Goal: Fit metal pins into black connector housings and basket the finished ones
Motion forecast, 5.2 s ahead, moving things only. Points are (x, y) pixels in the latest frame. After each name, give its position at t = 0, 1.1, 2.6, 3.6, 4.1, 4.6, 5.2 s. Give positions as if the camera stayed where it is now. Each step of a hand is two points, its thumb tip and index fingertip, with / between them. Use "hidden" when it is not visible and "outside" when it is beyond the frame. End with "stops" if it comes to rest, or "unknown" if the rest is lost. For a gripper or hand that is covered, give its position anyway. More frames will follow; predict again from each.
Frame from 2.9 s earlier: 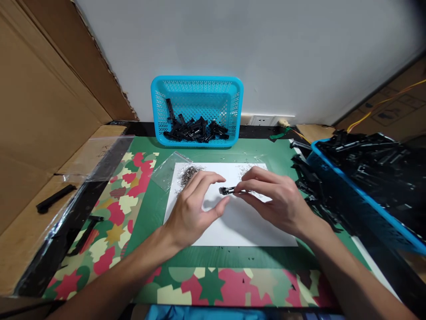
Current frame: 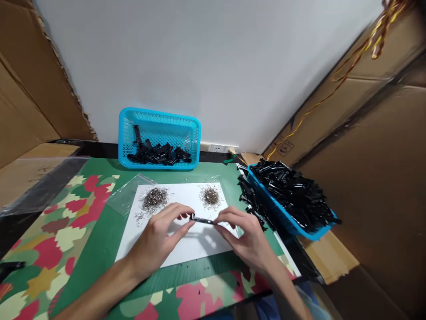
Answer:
black connector housing: hidden hidden (186, 198) (183, 203) (180, 224) (185, 223) (185, 220)
left hand: (190, 221)/(195, 215) (185, 225)/(197, 223) (182, 202)/(184, 201) (178, 194)/(184, 200) (193, 218)/(193, 223) (191, 219)/(187, 226) (190, 213)/(188, 222)
right hand: (220, 224)/(214, 225) (273, 224)/(276, 220) (199, 200)/(201, 203) (204, 207)/(204, 211) (195, 218)/(198, 211) (194, 216)/(195, 215) (191, 214)/(191, 217)

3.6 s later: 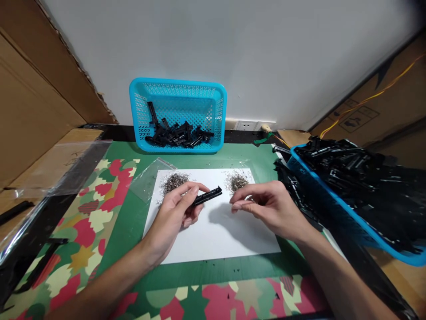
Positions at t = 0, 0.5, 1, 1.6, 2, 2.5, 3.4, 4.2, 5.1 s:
black connector housing: (206, 196) (203, 219) (209, 220) (210, 217) (206, 201) (214, 210) (218, 211) (217, 211) (217, 217)
left hand: (200, 186)/(207, 192) (219, 215)/(219, 219) (217, 216)/(212, 222) (216, 210)/(213, 219) (214, 203)/(208, 205) (216, 205)/(211, 212) (216, 215)/(212, 218) (214, 214)/(211, 217) (215, 217)/(214, 221)
right hand: (233, 203)/(233, 208) (222, 216)/(226, 207) (220, 213)/(222, 211) (217, 210)/(217, 213) (229, 199)/(230, 206) (229, 199)/(228, 206) (229, 203)/(227, 208) (229, 207)/(225, 212) (235, 182)/(224, 192)

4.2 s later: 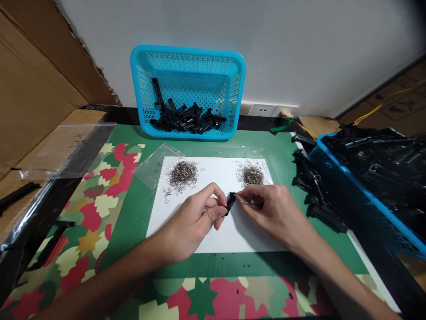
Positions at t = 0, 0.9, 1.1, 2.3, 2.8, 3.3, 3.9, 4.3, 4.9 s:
black connector housing: (229, 204) (230, 211) (230, 211) (232, 214) (221, 192) (218, 186) (214, 180) (212, 175) (214, 183)
left hand: (226, 207)/(222, 210) (228, 211)/(226, 215) (226, 210)/(224, 215) (232, 235)/(238, 247) (220, 198)/(220, 211) (220, 186)/(216, 197) (215, 183)/(207, 195) (207, 182)/(209, 187) (202, 200)/(201, 199)
right hand: (241, 200)/(236, 205) (252, 173)/(238, 184) (250, 176)/(238, 190) (207, 166)/(205, 168) (217, 166)/(219, 169) (221, 193)/(215, 191) (214, 191)/(211, 195) (222, 188)/(222, 191) (222, 208)/(215, 208)

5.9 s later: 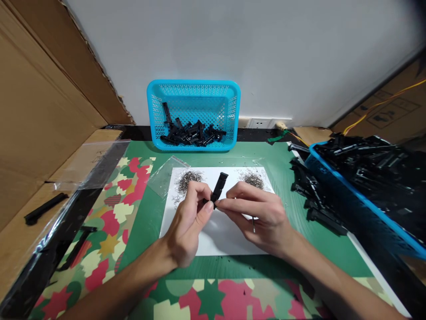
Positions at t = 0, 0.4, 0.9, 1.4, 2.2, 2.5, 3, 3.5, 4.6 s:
black connector housing: (218, 189) (219, 191) (220, 192) (223, 190) (217, 203) (215, 207) (217, 204) (237, 211) hidden
thin metal needle tool: (254, 225) (253, 221) (252, 212) (242, 200) (228, 183) (228, 185) (230, 186) (265, 223) hidden
left hand: (208, 202)/(206, 201) (211, 195)/(203, 196) (214, 194)/(212, 184) (216, 199)/(221, 191) (218, 205)/(221, 209) (217, 206)/(220, 210) (218, 207)/(219, 210) (231, 214)/(235, 205) (228, 229)/(248, 233)
right hand: (230, 204)/(217, 209) (227, 204)/(217, 202) (233, 192)/(224, 196) (236, 189)/(224, 182) (215, 181)/(207, 181) (214, 183)/(206, 184) (217, 183)/(207, 184) (253, 211)/(246, 212) (231, 150)/(226, 146)

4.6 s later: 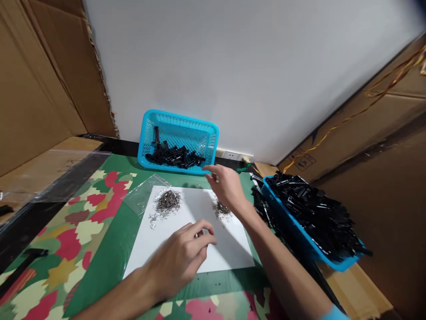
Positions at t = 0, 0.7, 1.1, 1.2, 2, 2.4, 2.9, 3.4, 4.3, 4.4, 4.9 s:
black connector housing: hidden (193, 173) (196, 205) (197, 204) (198, 207) (202, 209) (202, 212) (205, 214) (202, 213) (202, 214) (202, 224)
left hand: (199, 245)/(215, 248) (187, 208)/(189, 192) (194, 216)/(193, 199) (189, 211)/(192, 203) (201, 216)/(198, 224) (199, 213)/(198, 226) (206, 230)/(208, 229) (202, 232)/(206, 234) (200, 216)/(193, 233) (201, 216)/(194, 234) (202, 217)/(198, 228)
right hand: (207, 176)/(203, 171) (198, 161)/(199, 167) (203, 194)/(209, 204) (210, 197)/(210, 201) (227, 221)/(225, 229) (226, 224)/(222, 229) (219, 222)/(220, 228) (207, 230)/(210, 232) (209, 227)/(202, 228) (210, 229)/(200, 229) (215, 216)/(218, 220)

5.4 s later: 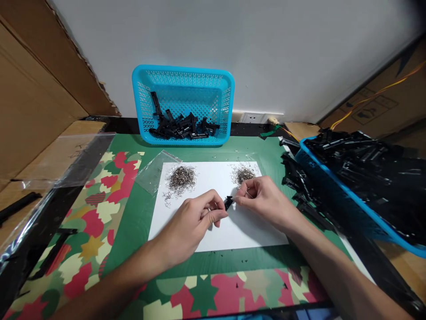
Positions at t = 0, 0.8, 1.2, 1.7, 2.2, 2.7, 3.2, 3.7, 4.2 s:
black connector housing: (226, 204) (224, 204) (224, 204) (224, 203) (224, 203) (224, 203) (223, 202) (223, 202) (228, 213)
thin metal needle tool: hidden hidden (237, 194) (243, 180) (236, 180) (237, 181) (238, 181) (241, 183) hidden
left hand: (226, 210)/(223, 216) (223, 212)/(222, 217) (224, 214)/(222, 218) (224, 213)/(221, 217) (223, 212)/(221, 217) (223, 211)/(220, 216) (222, 213)/(219, 218) (223, 207)/(220, 214) (232, 226)/(231, 229)
right hand: (236, 201)/(241, 203) (232, 198)/(236, 204) (232, 197)/(234, 204) (241, 174)/(233, 179) (232, 177)/(227, 184) (228, 183)/(228, 186) (229, 184)/(228, 188) (232, 184)/(230, 187) (234, 172)/(228, 174)

